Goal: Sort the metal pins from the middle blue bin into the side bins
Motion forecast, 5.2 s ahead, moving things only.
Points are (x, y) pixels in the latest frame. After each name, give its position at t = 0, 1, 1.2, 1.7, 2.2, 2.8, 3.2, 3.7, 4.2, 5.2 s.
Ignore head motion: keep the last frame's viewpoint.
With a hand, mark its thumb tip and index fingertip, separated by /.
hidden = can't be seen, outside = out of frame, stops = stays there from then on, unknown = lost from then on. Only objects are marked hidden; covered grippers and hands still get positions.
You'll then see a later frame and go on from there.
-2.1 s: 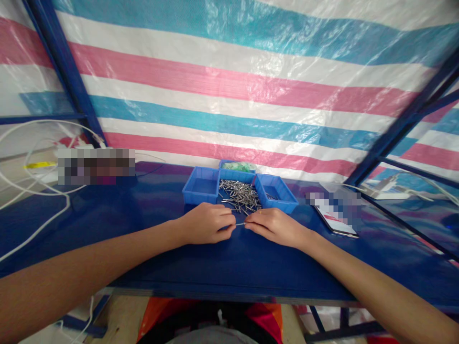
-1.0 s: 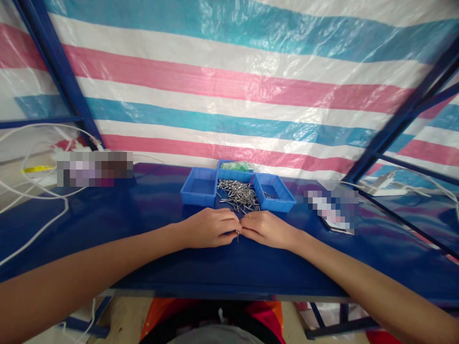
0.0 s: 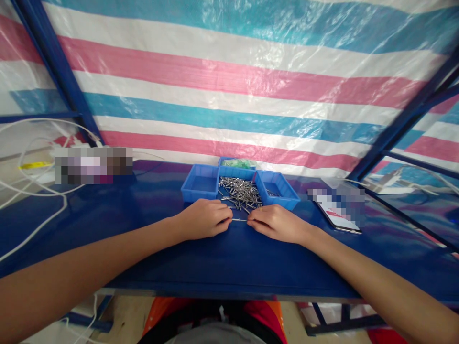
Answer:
left hand: (229, 221)/(226, 222) (238, 227)/(238, 226) (237, 226)/(236, 225) (230, 219)/(228, 222) stops

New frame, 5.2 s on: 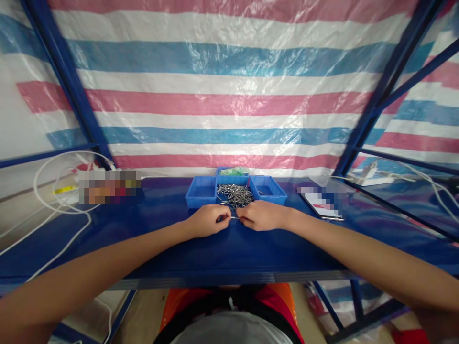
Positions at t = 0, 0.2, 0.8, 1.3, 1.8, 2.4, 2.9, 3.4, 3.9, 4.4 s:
left hand: (227, 221)/(227, 224) (228, 225)/(225, 226) (234, 219)/(237, 219) (232, 220)/(232, 220) (230, 222)/(227, 224) stops

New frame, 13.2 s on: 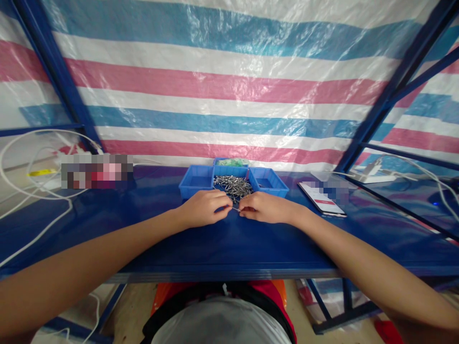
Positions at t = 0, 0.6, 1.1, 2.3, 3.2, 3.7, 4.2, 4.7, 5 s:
right hand: (242, 215)/(243, 218) (240, 208)/(240, 211) (240, 209)/(245, 214) (240, 211)/(246, 215) (241, 210)/(239, 210) (256, 181)/(260, 180) (252, 184)/(255, 181) (238, 212)/(234, 210) (240, 212)/(235, 208)

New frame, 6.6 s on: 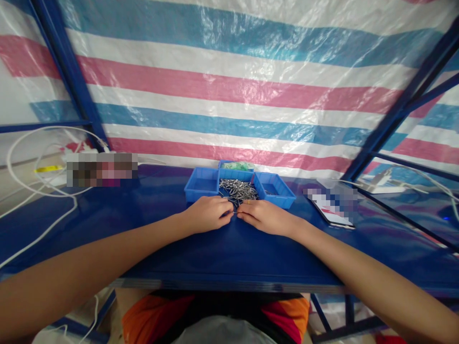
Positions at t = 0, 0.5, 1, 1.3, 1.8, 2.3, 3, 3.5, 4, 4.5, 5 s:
right hand: (239, 216)/(240, 219) (244, 214)/(245, 220) (243, 215)/(249, 220) (245, 214)/(247, 221) (244, 216)/(246, 223) (244, 215)/(248, 220) (248, 217)/(248, 223) (248, 222)/(250, 227) (247, 221)/(250, 226) (245, 218)/(245, 222) (249, 219)/(247, 223)

